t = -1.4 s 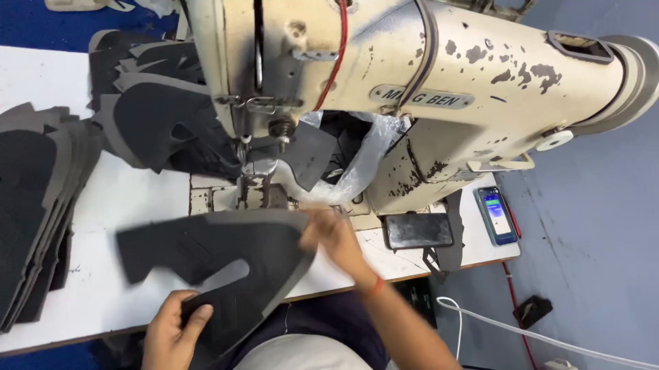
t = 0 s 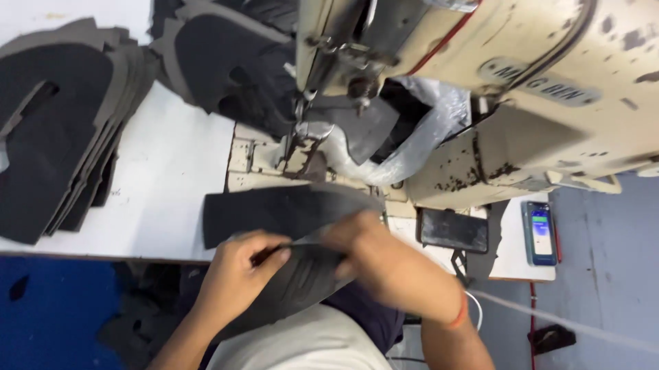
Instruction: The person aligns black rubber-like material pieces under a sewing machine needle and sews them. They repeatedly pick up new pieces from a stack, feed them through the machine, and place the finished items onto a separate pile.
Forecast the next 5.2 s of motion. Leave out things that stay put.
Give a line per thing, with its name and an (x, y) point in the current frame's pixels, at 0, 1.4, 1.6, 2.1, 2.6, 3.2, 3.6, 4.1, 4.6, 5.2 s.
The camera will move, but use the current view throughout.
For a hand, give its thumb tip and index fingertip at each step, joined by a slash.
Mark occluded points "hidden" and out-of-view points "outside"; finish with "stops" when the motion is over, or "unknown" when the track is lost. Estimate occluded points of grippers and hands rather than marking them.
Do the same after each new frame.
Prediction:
black shoe upper with grey edge: (304, 247) (327, 248) (329, 250) (320, 253) (315, 254) (319, 260) (356, 235) (321, 217) (325, 227) (302, 173)
left hand: (285, 253)/(285, 242) (309, 276)/(311, 255) (313, 276)/(308, 245) (301, 284)/(303, 272) (299, 284)/(302, 275) (303, 283)/(303, 275) (336, 260)/(337, 251) (303, 231)/(307, 216) (308, 247)/(310, 242) (300, 145)/(297, 144)
right hand: (338, 272)/(331, 247) (324, 281)/(326, 257) (325, 286)/(332, 263) (326, 286)/(332, 271) (320, 288)/(328, 276) (324, 284)/(330, 275) (349, 258)/(354, 242) (327, 224)/(331, 211) (325, 246)/(327, 226) (318, 154)/(319, 139)

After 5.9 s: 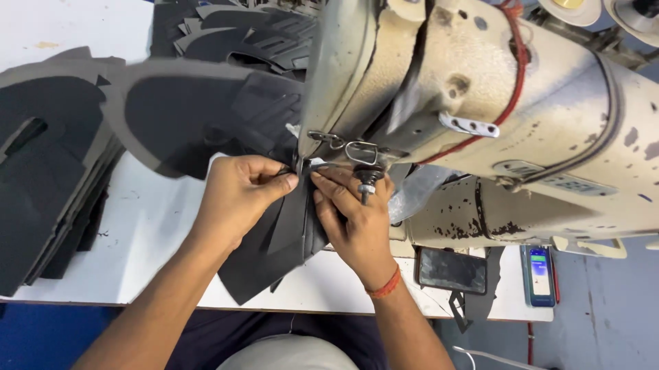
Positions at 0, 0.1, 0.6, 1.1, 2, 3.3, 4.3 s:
black shoe upper with grey edge: (268, 170) (269, 169) (292, 195) (281, 193) (285, 191) (296, 201) (294, 181)
right hand: (318, 196)/(315, 176) (319, 195)/(316, 177) (553, 228)/(567, 240) (389, 194)/(388, 177) (294, 145)/(263, 107) (299, 220)/(313, 190) (306, 210)/(318, 175)

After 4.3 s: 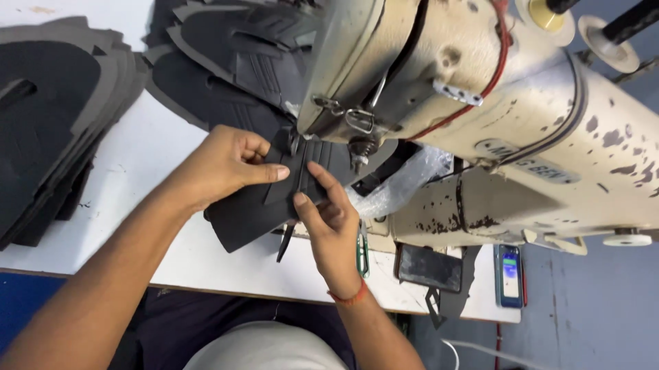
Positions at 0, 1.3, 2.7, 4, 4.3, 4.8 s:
black shoe upper with grey edge: (288, 170) (281, 175) (277, 143) (259, 205) (259, 208) (248, 202)
left hand: (284, 173)/(280, 170) (284, 167)/(280, 148) (282, 142)/(269, 131) (288, 165)/(283, 172) (288, 159)/(285, 165) (270, 165)/(259, 135)
right hand: (299, 197)/(312, 166) (319, 180)/(330, 165) (295, 191)/(317, 158) (308, 191)/(306, 171) (308, 192)/(310, 171) (298, 210)/(307, 176)

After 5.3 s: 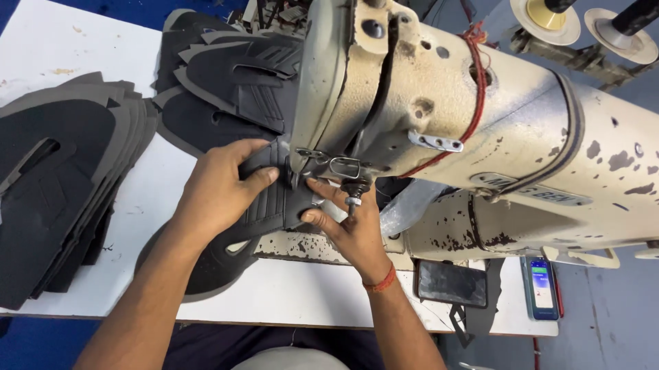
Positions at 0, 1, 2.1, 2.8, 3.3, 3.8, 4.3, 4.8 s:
black shoe upper with grey edge: (242, 221) (225, 188) (241, 124) (237, 121) (257, 133) (272, 148) (237, 160) (237, 160)
black shoe upper with grey edge: (49, 177) (49, 177) (49, 177) (49, 177) (49, 177) (49, 177) (73, 183) (68, 181)
cream sewing machine reverse lever: (582, 257) (582, 257) (582, 257) (559, 262) hidden hidden hidden hidden
left hand: (275, 174)/(271, 148) (289, 196)/(292, 207) (289, 153)/(295, 151) (288, 159)/(297, 159) (208, 177)/(173, 148) (262, 162)/(261, 143) (153, 184)/(107, 154) (134, 177)/(87, 141)
right hand: (301, 220)/(312, 181) (297, 205)/(314, 177) (332, 213)/(314, 184) (492, 243)/(526, 247) (360, 283)/(361, 280) (333, 273)/(335, 268) (331, 276)/(333, 271) (323, 284)/(327, 281)

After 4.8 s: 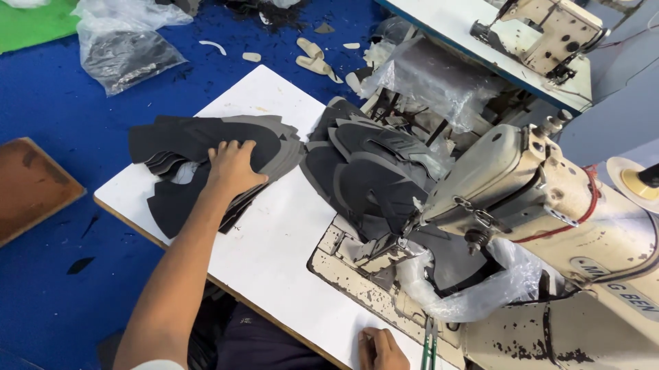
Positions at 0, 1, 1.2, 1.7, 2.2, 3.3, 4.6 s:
black shoe upper with grey edge: (216, 162) (343, 308) (310, 306) (296, 306) (338, 329) (383, 312) (372, 352)
left hand: (263, 178)/(250, 142) (323, 332)/(329, 296) (272, 320)/(273, 312) (280, 334)/(284, 323) (318, 348)/(314, 331) (364, 349)/(367, 328) (352, 368)/(355, 359)
right hand: (363, 336)/(367, 334) (353, 341)/(351, 316) (361, 334)/(365, 308) (451, 259)/(447, 249) (480, 274)/(486, 267) (363, 356)/(385, 337) outside/(387, 366)

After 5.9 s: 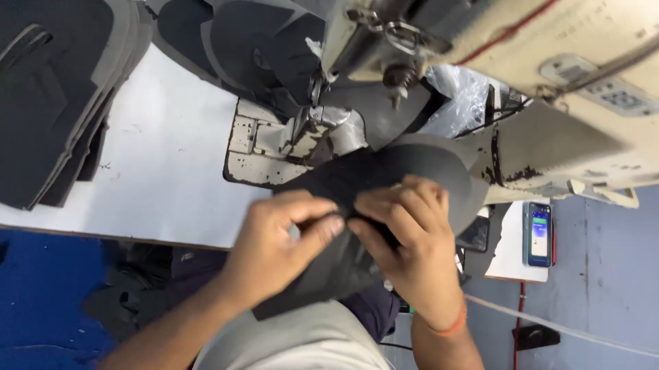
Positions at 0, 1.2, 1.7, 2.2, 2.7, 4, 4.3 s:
black shoe upper with grey edge: (360, 221) (290, 129) (310, 142) (312, 142) (313, 159) (302, 148) (310, 136)
cream sewing machine reverse lever: (604, 192) (604, 192) (604, 192) (596, 219) (607, 217) stops
left hand: (340, 226)/(336, 218) (313, 132)/(313, 130) (312, 135)/(312, 129) (310, 135)/(310, 125) (307, 134)/(308, 125) (303, 128)/(301, 122) (307, 137)/(302, 129)
right hand: (350, 227)/(362, 209) (337, 149)/(338, 131) (357, 164)/(361, 148) (539, 199)/(575, 205) (379, 53)/(378, 46) (308, 166)/(328, 140) (321, 159)/(333, 128)

